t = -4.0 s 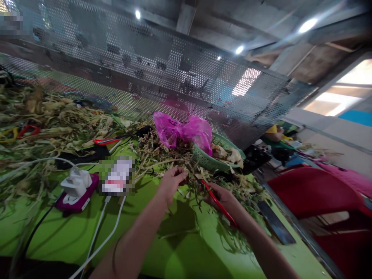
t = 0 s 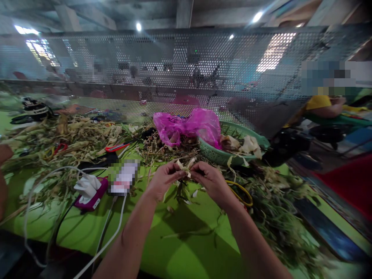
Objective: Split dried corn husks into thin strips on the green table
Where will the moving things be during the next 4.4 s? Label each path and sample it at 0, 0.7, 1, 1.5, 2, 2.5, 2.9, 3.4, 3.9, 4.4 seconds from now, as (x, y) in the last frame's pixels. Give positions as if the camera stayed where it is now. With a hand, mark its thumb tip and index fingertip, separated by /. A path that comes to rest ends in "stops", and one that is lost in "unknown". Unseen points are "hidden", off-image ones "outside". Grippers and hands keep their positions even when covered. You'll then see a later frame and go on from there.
small bunch of dried corn husk strips: (185, 167) (186, 168) (186, 168) (186, 169) (185, 171) (185, 171) (178, 168) (178, 166) (180, 168) (183, 174)
left hand: (187, 172)/(185, 172) (187, 170)/(188, 167) (187, 170)/(189, 166) (190, 173)/(191, 171) (190, 173)/(190, 173) (192, 175)/(190, 175) (180, 166)/(178, 164) (181, 166)/(180, 165) (181, 166)/(182, 167) (184, 177)/(185, 174)
right hand: (190, 173)/(192, 176) (188, 173)/(189, 172) (191, 169)/(190, 168) (192, 170)/(191, 170) (193, 169)/(194, 172) (191, 169)/(196, 168) (180, 177)/(182, 175) (180, 177)/(181, 178) (184, 172)/(185, 175) (187, 172)/(185, 169)

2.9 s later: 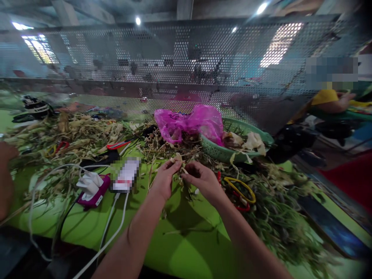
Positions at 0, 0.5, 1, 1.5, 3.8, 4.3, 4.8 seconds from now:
small bunch of dried corn husk strips: (180, 165) (180, 164) (183, 165) (185, 171) (170, 158) (172, 158) (178, 162)
left hand: (183, 163)/(181, 161) (183, 163)/(182, 162) (183, 163)/(184, 164) (186, 174)/(188, 171) (171, 156)/(172, 159) (173, 158)/(174, 160) (178, 160)/(181, 163)
right hand: (182, 174)/(185, 172) (182, 174)/(183, 175) (187, 170)/(187, 173) (189, 169)/(187, 167) unknown

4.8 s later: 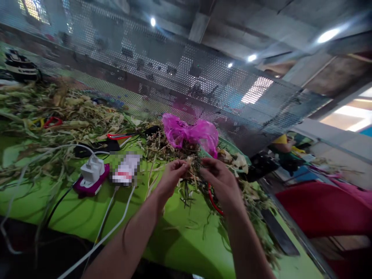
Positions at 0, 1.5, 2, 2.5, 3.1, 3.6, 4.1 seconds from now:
small bunch of dried corn husk strips: (189, 166) (187, 163) (187, 163) (191, 165) (193, 167) (182, 160) (175, 156)
left hand: (191, 164)/(189, 167) (189, 164)/(186, 165) (190, 164)/(188, 165) (195, 166)/(193, 165) (196, 168)/(193, 168) (186, 161)/(181, 162) (180, 157)/(174, 156)

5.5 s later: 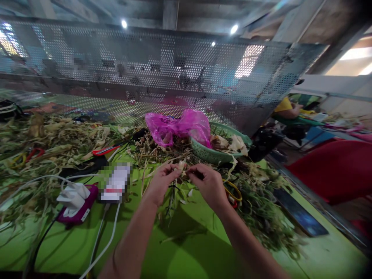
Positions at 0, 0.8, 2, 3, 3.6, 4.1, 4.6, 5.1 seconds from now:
small bunch of dried corn husk strips: (181, 168) (183, 172) (183, 175) (185, 174) (182, 174) (189, 177) (184, 175) (180, 170)
left hand: (183, 170)/(182, 170) (186, 172)/(182, 172) (190, 176)/(186, 176) (186, 183)/(185, 183) (178, 173)/(178, 173) (188, 186)/(190, 185) (182, 181)/(183, 180) (181, 173)/(179, 173)
right hand: (190, 173)/(187, 174) (189, 170)/(187, 168) (187, 172)/(186, 173) (193, 175)/(191, 176) (185, 180)/(183, 184) (192, 175)/(192, 178) (190, 173)/(190, 175) (186, 170)/(187, 165)

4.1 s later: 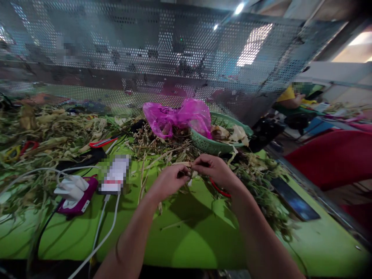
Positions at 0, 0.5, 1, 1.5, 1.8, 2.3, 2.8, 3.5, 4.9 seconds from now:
small bunch of dried corn husk strips: (189, 168) (184, 166) (181, 162) (182, 163) (179, 160) (181, 166) (187, 164) (181, 166) (184, 166)
left hand: (189, 177)/(190, 176) (183, 172)/(183, 171) (181, 164)/(179, 164) (183, 164)/(181, 164) (180, 160)/(176, 162) (180, 169)/(183, 169) (188, 167)/(184, 164) (180, 168)/(182, 169) (182, 170)/(188, 161)
right hand: (192, 166)/(193, 169) (191, 164)/(191, 166) (187, 161)/(187, 156) (188, 161)/(188, 161) (184, 167)/(181, 168) (188, 170)/(185, 173) (189, 165)/(188, 166) (186, 170)/(185, 175) (186, 162)/(184, 163)

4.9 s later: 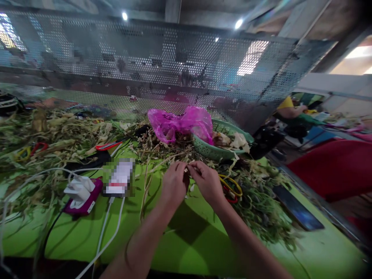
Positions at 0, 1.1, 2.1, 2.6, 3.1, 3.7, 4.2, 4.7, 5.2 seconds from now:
left hand: (185, 174)/(190, 166) (184, 164)/(185, 168) (186, 172)/(186, 171) (185, 168)/(181, 168) (183, 172)/(185, 170) (180, 169)/(187, 167) (182, 169)/(186, 168) (181, 168)/(185, 167) (175, 164)/(175, 164)
right hand: (189, 167)/(187, 168) (188, 170)/(186, 171) (192, 167)/(187, 163) (191, 169)/(190, 171) (190, 170)/(186, 168) (189, 172)/(187, 171) (190, 171)/(187, 167) (191, 167)/(188, 163) (194, 166)/(195, 168)

